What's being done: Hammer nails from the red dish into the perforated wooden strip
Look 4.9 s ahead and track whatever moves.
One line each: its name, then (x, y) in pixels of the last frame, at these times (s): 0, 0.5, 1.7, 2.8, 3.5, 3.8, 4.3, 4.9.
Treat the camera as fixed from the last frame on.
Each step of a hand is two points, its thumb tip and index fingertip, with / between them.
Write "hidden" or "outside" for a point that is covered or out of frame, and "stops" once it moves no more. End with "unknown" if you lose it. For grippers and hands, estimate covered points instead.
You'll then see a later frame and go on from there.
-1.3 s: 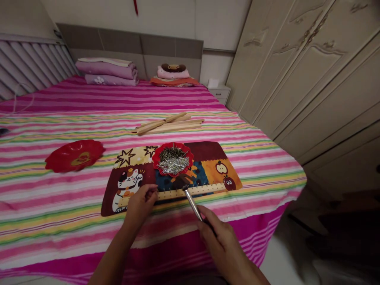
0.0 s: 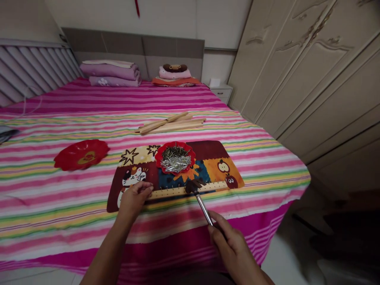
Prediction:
claw hammer with metal shaft: (204, 211) (201, 213) (212, 202) (203, 212) (192, 213) (163, 205) (191, 205) (213, 203)
small metal nail: hidden hidden (165, 167) (146, 189) (148, 192) (149, 192) hidden hidden
left hand: (154, 186)/(151, 187) (155, 188)/(154, 189) (163, 168)/(165, 167) (147, 188)/(144, 190) (148, 193)/(148, 194) (147, 194)/(148, 194) (147, 184)/(149, 181) (173, 163)/(175, 166)
right hand: (211, 225)/(204, 211) (207, 227)/(200, 213) (218, 215)/(210, 202) (208, 225)/(201, 211) (197, 228)/(191, 214) (167, 214)/(160, 205) (196, 218)/(190, 205) (219, 216)/(213, 204)

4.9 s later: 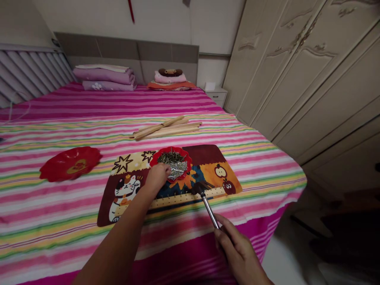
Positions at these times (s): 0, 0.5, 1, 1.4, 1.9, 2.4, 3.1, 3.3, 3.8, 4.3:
claw hammer with metal shaft: (211, 214) (202, 219) (199, 223) (196, 223) (194, 227) (182, 229) (149, 222) (169, 227) (206, 223) (203, 227)
small metal nail: hidden (128, 188) (131, 201) (132, 201) (133, 201) (135, 203) (136, 205) hidden hidden hidden
left hand: (169, 171)/(171, 173) (131, 185)/(129, 186) (133, 199)/(131, 199) (133, 200)/(130, 199) (132, 201)/(132, 199) (134, 204)/(135, 204) (133, 207)/(134, 209) (133, 204)/(136, 198) (166, 172)/(168, 175) (163, 170)/(166, 171)
right hand: (217, 228)/(210, 214) (208, 235)/(202, 219) (205, 240)/(200, 222) (202, 242)/(196, 224) (199, 243)/(192, 227) (186, 246)/(180, 229) (154, 236)/(146, 230) (176, 244)/(169, 231) (213, 239)/(207, 221) (209, 243)/(201, 225)

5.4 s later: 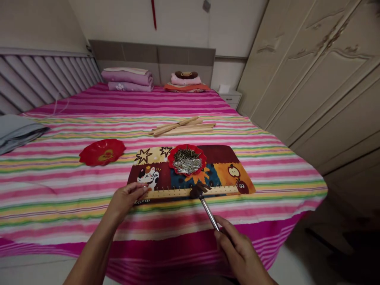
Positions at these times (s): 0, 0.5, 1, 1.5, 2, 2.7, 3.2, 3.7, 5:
claw hammer with metal shaft: (210, 216) (208, 218) (201, 217) (166, 198) (182, 208) (222, 212) (216, 216) (209, 218) (162, 201)
small metal nail: hidden hidden hidden hidden hidden hidden (178, 164) (142, 195) (144, 192)
left hand: (150, 187)/(149, 185) (152, 186)/(151, 186) (153, 188)/(153, 187) (152, 190)/(152, 193) (153, 191)/(152, 187) (184, 166)/(186, 169) (179, 162)/(177, 165) (141, 192)/(138, 192) (144, 192)/(144, 194)
right hand: (216, 230)/(208, 218) (213, 232)/(206, 219) (206, 230)/(199, 217) (171, 207)/(163, 201) (188, 219)/(181, 212) (228, 222)/(219, 212) (223, 227)/(214, 216) (214, 233)/(207, 220) (167, 211)/(160, 206)

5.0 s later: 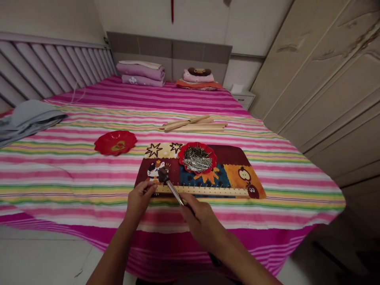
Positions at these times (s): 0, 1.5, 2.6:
claw hammer with metal shaft: (177, 196) (239, 213) (225, 219)
small metal nail: hidden (194, 160) (151, 185)
left hand: (156, 185)/(156, 187) (191, 162)/(192, 164) (150, 185)/(146, 188)
right hand: (182, 206)/(174, 200) (247, 229)/(236, 213) (232, 235)/(222, 221)

